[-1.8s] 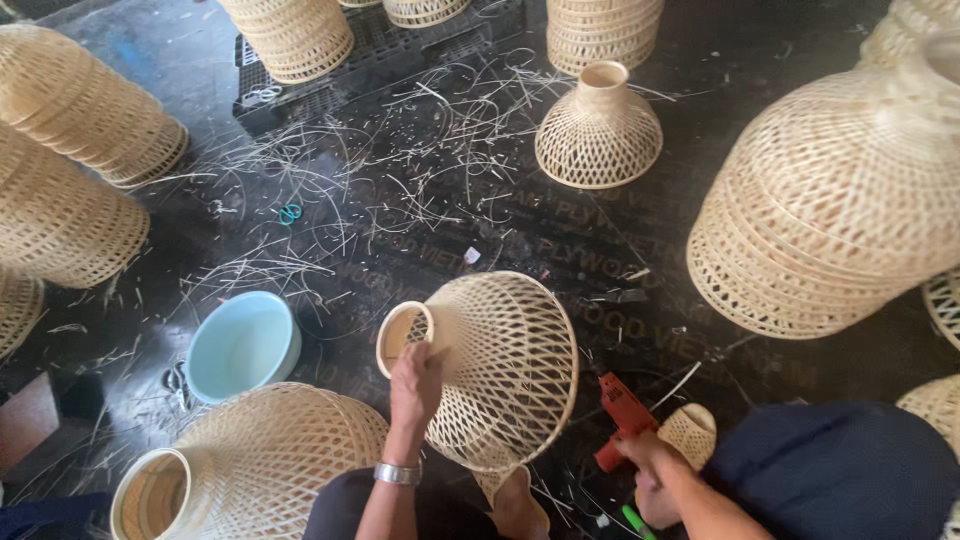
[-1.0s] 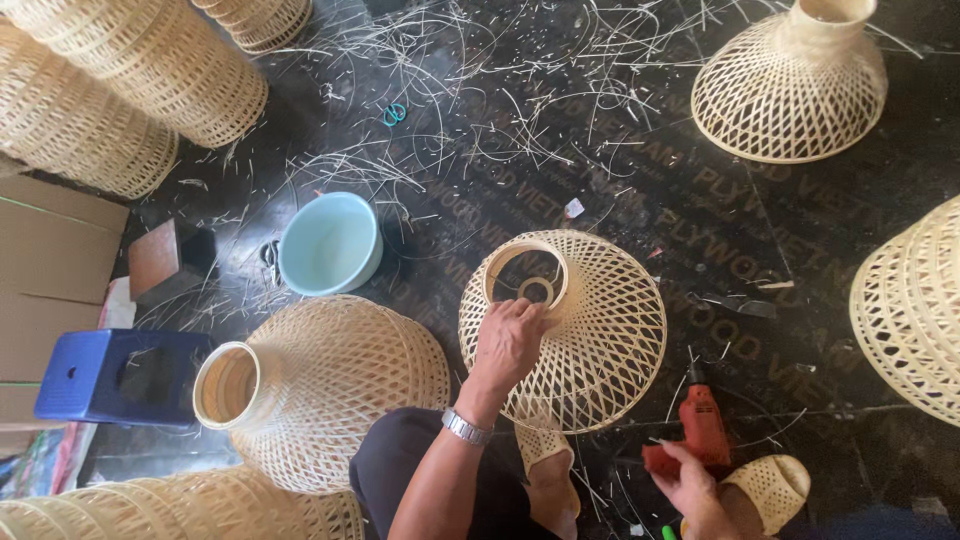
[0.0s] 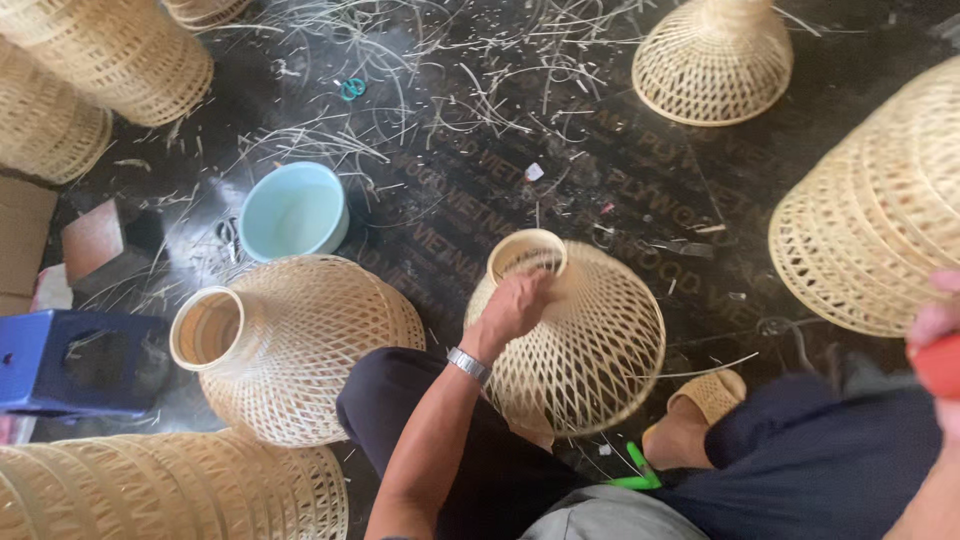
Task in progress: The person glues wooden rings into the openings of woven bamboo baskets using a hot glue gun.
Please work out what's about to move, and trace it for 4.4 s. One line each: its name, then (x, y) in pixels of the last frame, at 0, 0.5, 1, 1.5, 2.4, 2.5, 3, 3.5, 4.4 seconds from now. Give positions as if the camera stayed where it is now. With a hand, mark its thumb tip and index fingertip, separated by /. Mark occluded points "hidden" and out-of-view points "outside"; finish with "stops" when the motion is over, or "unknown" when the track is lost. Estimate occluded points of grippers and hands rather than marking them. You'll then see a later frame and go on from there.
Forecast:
red electric drill: (800, 321) (959, 356) (862, 427) (733, 471) (719, 472) (708, 474) (681, 469) (677, 469) (656, 464)
woven bamboo basket: (567, 333) (615, 375) (612, 370) (630, 364) (621, 354) (621, 355) (613, 353) (610, 352) (604, 352)
left hand: (552, 292)/(551, 283) (567, 338)/(571, 331) (560, 325)/(571, 321) (565, 332)/(581, 313) (556, 332)/(592, 307) (556, 332)/(589, 307) (571, 326)/(579, 318) stops

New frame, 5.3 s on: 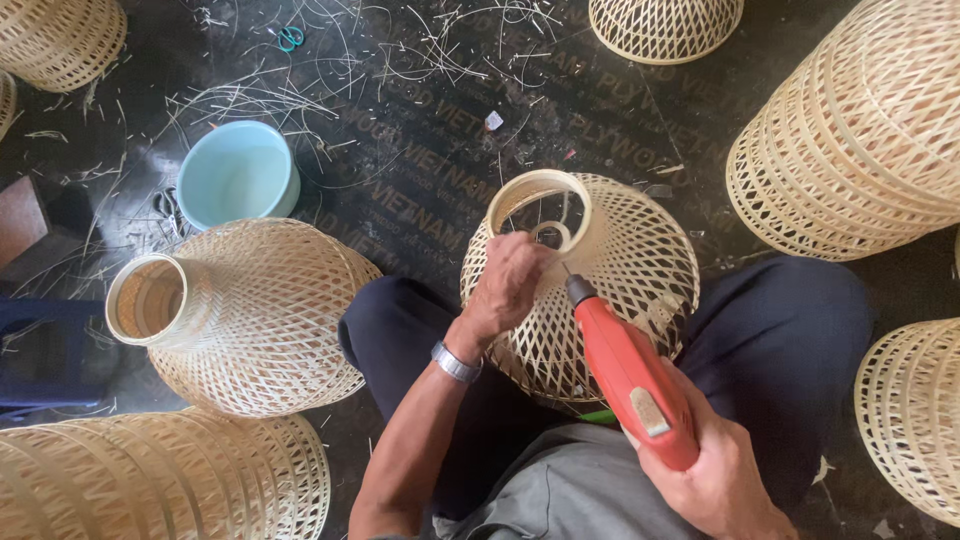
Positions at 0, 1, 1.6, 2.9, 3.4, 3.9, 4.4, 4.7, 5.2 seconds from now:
red electric drill: (631, 378) (673, 389) (662, 376) (672, 391) (658, 384) (649, 385) (647, 382) (632, 382) (615, 366)
woven bamboo basket: (579, 285) (588, 275) (571, 272) (534, 269) (548, 276) stops
left hand: (541, 265)/(553, 256) (540, 272)/(539, 233) (552, 261)/(551, 224) (526, 274)/(522, 228) (534, 275)/(536, 235) stops
right hand: (637, 435)/(663, 360) (674, 466)/(683, 400) (660, 450)/(670, 400) (669, 457)/(679, 399) (657, 461)/(667, 396) (649, 460)/(656, 396) (643, 453)/(651, 393) (631, 439)/(646, 377) (617, 419)/(641, 348)

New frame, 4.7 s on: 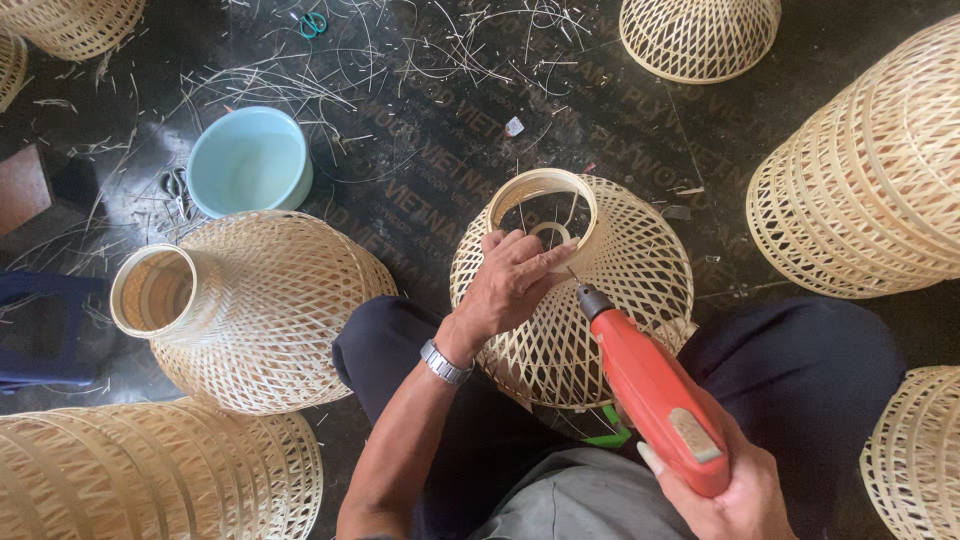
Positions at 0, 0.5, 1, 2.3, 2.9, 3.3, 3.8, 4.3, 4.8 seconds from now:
red electric drill: (655, 396) (642, 379) (719, 412) (676, 386) (664, 383) (661, 382) (643, 373) (677, 393) (665, 382)
woven bamboo basket: (571, 288) (569, 284) (552, 277) (600, 319) stops
left hand: (563, 281)/(576, 244) (562, 278)/(576, 241) (554, 271)/(557, 246) (545, 280)/(553, 269) (547, 267)/(541, 269) (551, 266)/(545, 268) (551, 270)/(549, 272) (544, 258)/(537, 262) (544, 259)/(534, 265)
right hand: (652, 453)/(670, 391) (641, 433)/(669, 362) (709, 480)/(735, 419) (675, 460)/(679, 426) (664, 454)/(669, 421) (661, 449)/(670, 401) (641, 430)/(668, 366) (671, 470)/(680, 428) (666, 454)/(674, 409)

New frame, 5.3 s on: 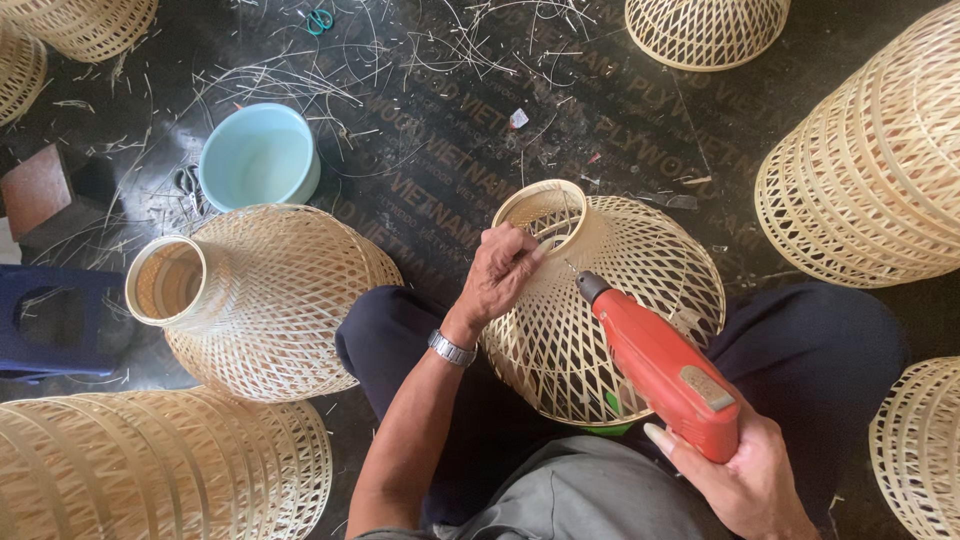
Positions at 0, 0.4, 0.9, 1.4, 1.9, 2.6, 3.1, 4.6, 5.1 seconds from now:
red electric drill: (663, 370) (649, 370) (686, 388) (773, 378) (778, 379) (791, 391) (692, 376) (661, 371) (640, 373)
woven bamboo basket: (600, 306) (594, 306) (593, 304) (559, 291) (575, 279) (588, 284) (610, 310) (612, 310) (598, 306)
left hand: (546, 252)/(533, 260) (546, 257)/(535, 264) (550, 258)/(559, 234) (576, 269)/(579, 255) (608, 287)/(594, 256) (595, 243)/(586, 239) (551, 251)/(558, 246) (548, 259)/(540, 262) (552, 263)/(544, 266)
right hand: (660, 437)/(674, 390) (650, 426)/(676, 354) (690, 463)/(702, 401) (745, 442)/(756, 396) (756, 432)/(761, 392) (768, 449)/(772, 405) (695, 455)/(700, 417) (664, 439)/(677, 387) (645, 425)/(672, 358)

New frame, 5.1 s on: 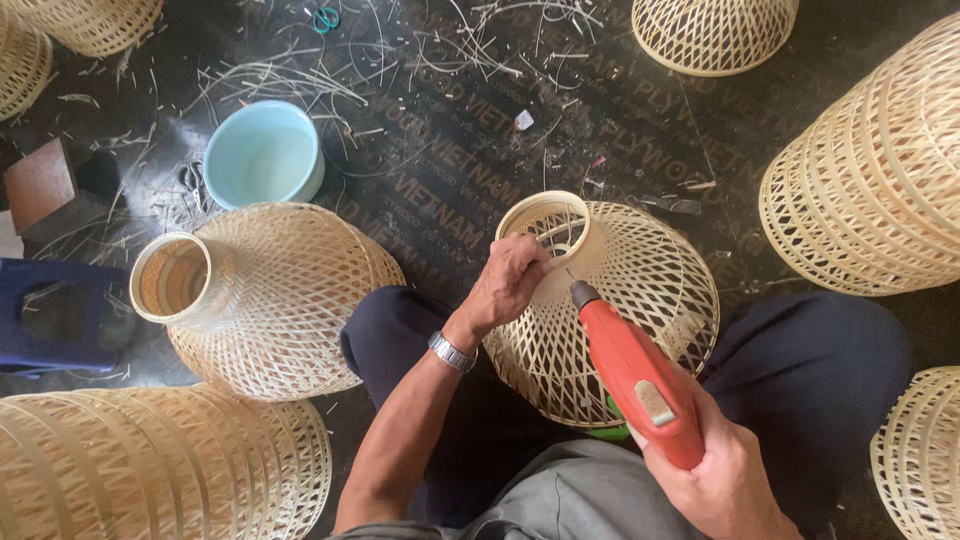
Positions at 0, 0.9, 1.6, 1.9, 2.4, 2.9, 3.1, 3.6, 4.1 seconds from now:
red electric drill: (638, 378) (667, 373) (654, 372) (645, 361) (752, 369) (779, 372) (775, 370) (767, 363) (764, 361)
woven bamboo basket: (598, 309) (600, 309) (599, 307) (595, 307) (589, 297) (508, 226) (495, 222) (515, 226) (497, 210)
left hand: (553, 265)/(545, 267) (552, 259)/(537, 268) (552, 262)/(542, 267) (555, 263)/(543, 268) (558, 275)/(544, 261) (544, 225)/(547, 216) (535, 189)/(535, 181) (538, 170)/(530, 151) (530, 169)/(527, 151)
right hand: (641, 430)/(670, 364) (668, 446)/(678, 394) (654, 427)/(681, 366) (644, 416)/(671, 352) (733, 442)/(740, 387) (751, 431)/(755, 381) (748, 430)/(746, 389) (744, 425)/(737, 388) (741, 420)/(736, 382)

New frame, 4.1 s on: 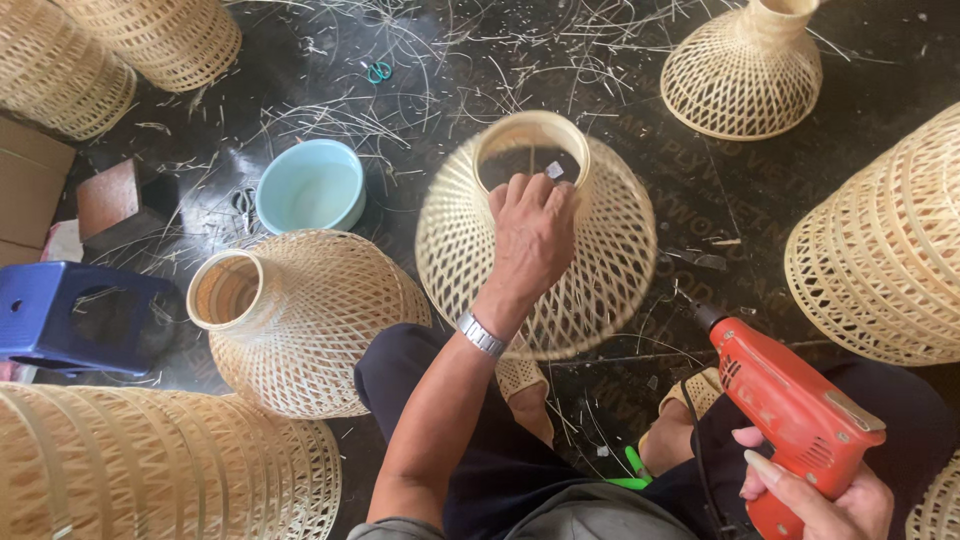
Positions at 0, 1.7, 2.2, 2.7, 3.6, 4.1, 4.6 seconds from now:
red electric drill: (789, 411) hidden hidden hidden (727, 411) (818, 464) (824, 460)
woven bamboo basket: (535, 240) (181, 294) (267, 356) (296, 348) hidden hidden hidden
woven bamboo basket: outside outside outside outside outside (957, 210) (959, 219)
left hand: (570, 205)/(569, 188) (293, 263)/(296, 264) (254, 294)/(237, 300) (256, 301)/(246, 306) outside outside outside

